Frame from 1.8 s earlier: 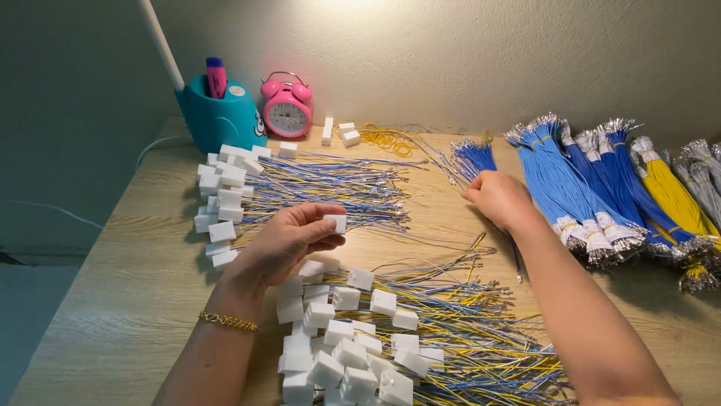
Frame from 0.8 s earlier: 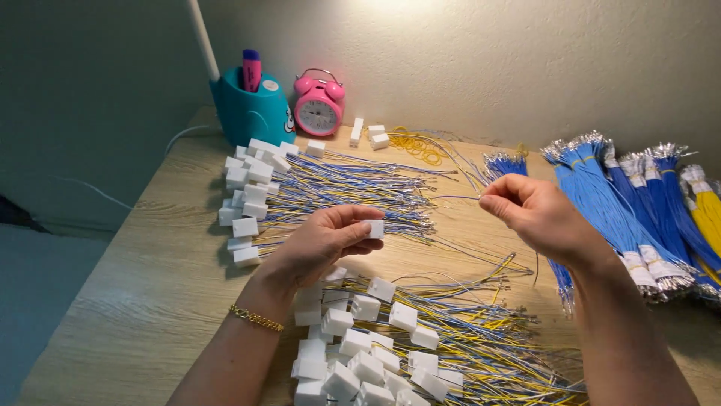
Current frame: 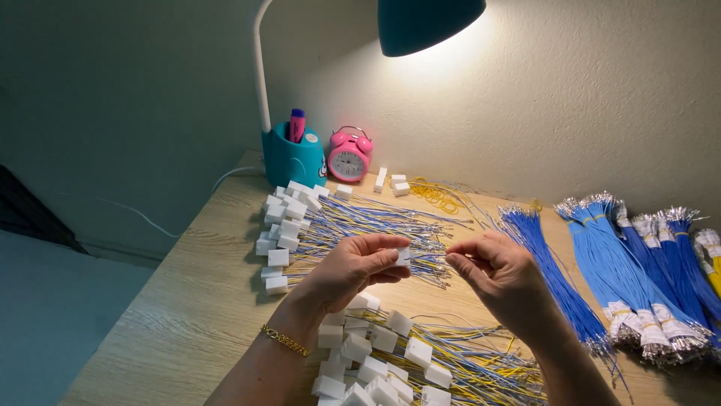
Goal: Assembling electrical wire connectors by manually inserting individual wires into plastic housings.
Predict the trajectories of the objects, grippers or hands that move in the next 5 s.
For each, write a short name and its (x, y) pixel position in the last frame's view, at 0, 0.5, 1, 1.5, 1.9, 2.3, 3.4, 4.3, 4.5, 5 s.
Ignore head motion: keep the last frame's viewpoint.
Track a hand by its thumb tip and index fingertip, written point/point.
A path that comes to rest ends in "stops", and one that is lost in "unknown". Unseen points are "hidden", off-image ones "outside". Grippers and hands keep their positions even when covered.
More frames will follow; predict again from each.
white plastic connector with wires: (402, 257) (402, 256) (407, 261) (408, 260) (404, 259) (406, 262) (407, 270) (403, 268) (396, 264) (298, 216)
single blue wire: (445, 255) (433, 262) (428, 262) (434, 260) (434, 257) (434, 257) (419, 266) (414, 265) (428, 270) (403, 231)
left hand: (397, 255)/(410, 243) (400, 255)/(409, 242) (405, 261)/(414, 244) (402, 260)/(413, 245) (397, 257)/(409, 243) (399, 260)/(411, 246) (402, 268)/(414, 253) (399, 265)/(407, 253) (393, 261)/(402, 249) (301, 212)/(310, 207)
right hand: (450, 262)/(448, 257) (437, 270)/(435, 263) (433, 265)/(427, 262) (435, 263)/(434, 261) (434, 258)/(435, 260) (435, 259)/(436, 263) (419, 264)/(422, 268) (415, 264)/(413, 265) (411, 272)/(416, 245) (477, 248)/(472, 257)

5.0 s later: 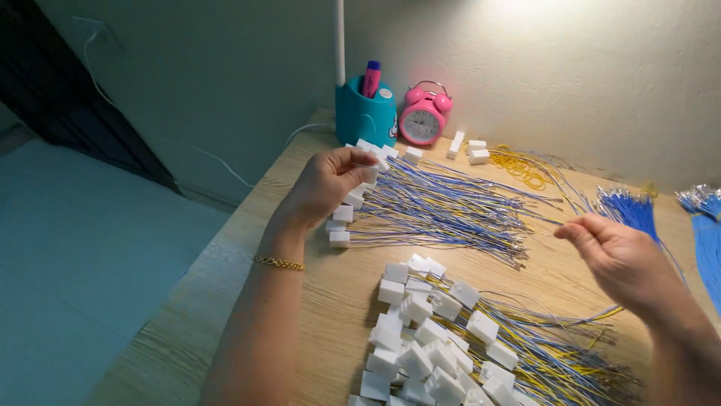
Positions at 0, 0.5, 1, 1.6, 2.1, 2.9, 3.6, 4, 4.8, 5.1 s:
white plastic connector with wires: (370, 174) (355, 167) (364, 175) stops
white plastic connector with wires: (464, 294) (464, 294) (464, 294) (474, 283) (482, 274) (481, 236) (454, 222) (459, 227) (463, 233) (471, 235)
single blue wire: hidden hidden hidden hidden hidden hidden hidden hidden (635, 244) (551, 227)
left hand: (373, 170)/(382, 167) (365, 161)/(366, 149) (472, 247)/(488, 253) (487, 297)/(500, 273) (476, 248)/(496, 254) (475, 232)/(487, 226) (453, 217)/(456, 216) (457, 225)/(461, 222) (462, 232)/(465, 225) (467, 234)/(483, 225)
right hand: (566, 231)/(557, 242) (555, 234)/(554, 224) (502, 299)/(511, 298) (514, 287)/(510, 288) (483, 285)/(482, 276) (571, 312)/(559, 332) (602, 226)/(605, 225) (591, 223)/(598, 226) (633, 223)/(631, 223) (554, 226)/(550, 225)

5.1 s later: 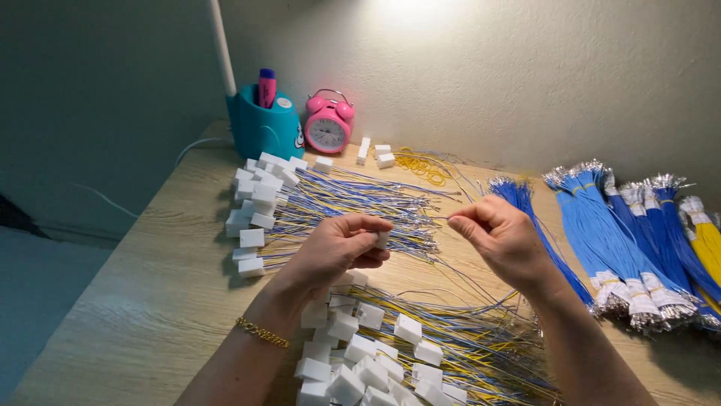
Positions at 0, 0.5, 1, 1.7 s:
single blue wire: (449, 219) (417, 248) (464, 259) (468, 274)
left hand: (378, 237)/(392, 226) (382, 244)/(388, 245) (380, 238)/(386, 241) (402, 259)/(406, 258)
right hand: (452, 218)/(449, 217) (423, 256)/(423, 251) (528, 287)/(529, 286) (535, 299)/(534, 265)

